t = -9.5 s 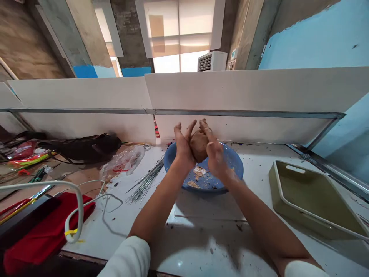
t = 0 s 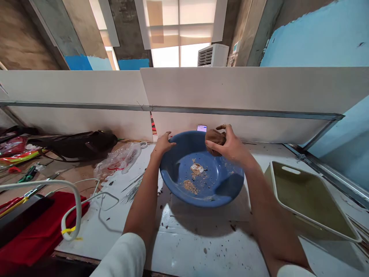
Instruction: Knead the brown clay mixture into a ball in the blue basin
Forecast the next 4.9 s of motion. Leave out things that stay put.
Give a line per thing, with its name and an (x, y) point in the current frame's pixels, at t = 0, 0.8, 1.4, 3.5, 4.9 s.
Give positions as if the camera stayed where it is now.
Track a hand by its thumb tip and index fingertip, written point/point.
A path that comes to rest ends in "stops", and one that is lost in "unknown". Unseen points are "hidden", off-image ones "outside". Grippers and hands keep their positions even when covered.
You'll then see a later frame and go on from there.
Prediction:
brown clay ball: (215, 141) (215, 177) (209, 190) (185, 175) (200, 143)
blue plastic basin: (202, 168) (206, 170) (209, 171) (204, 175) (204, 168)
left hand: (175, 144)/(172, 132) (182, 139)/(184, 121) (185, 140)/(187, 122) (177, 142)/(180, 133) (190, 134)/(201, 134)
right hand: (205, 142)/(214, 131) (210, 175)/(213, 171) (204, 184)/(208, 183) (179, 161)/(179, 171) (206, 130)/(199, 134)

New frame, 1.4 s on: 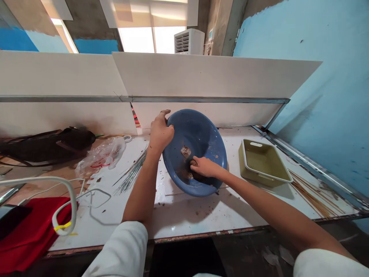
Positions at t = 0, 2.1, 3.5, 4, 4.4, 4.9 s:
brown clay ball: (196, 170) (174, 159) (185, 129) (184, 132) (182, 132) (188, 135)
left hand: (171, 127)/(171, 111) (163, 131)/(165, 122) (174, 122)/(185, 122) (174, 125)/(179, 121) (174, 123)/(181, 119) (183, 119)/(190, 124)
right hand: (191, 166)/(194, 165) (167, 148)/(168, 157) (189, 117)/(182, 121) (188, 119)/(183, 124) unknown

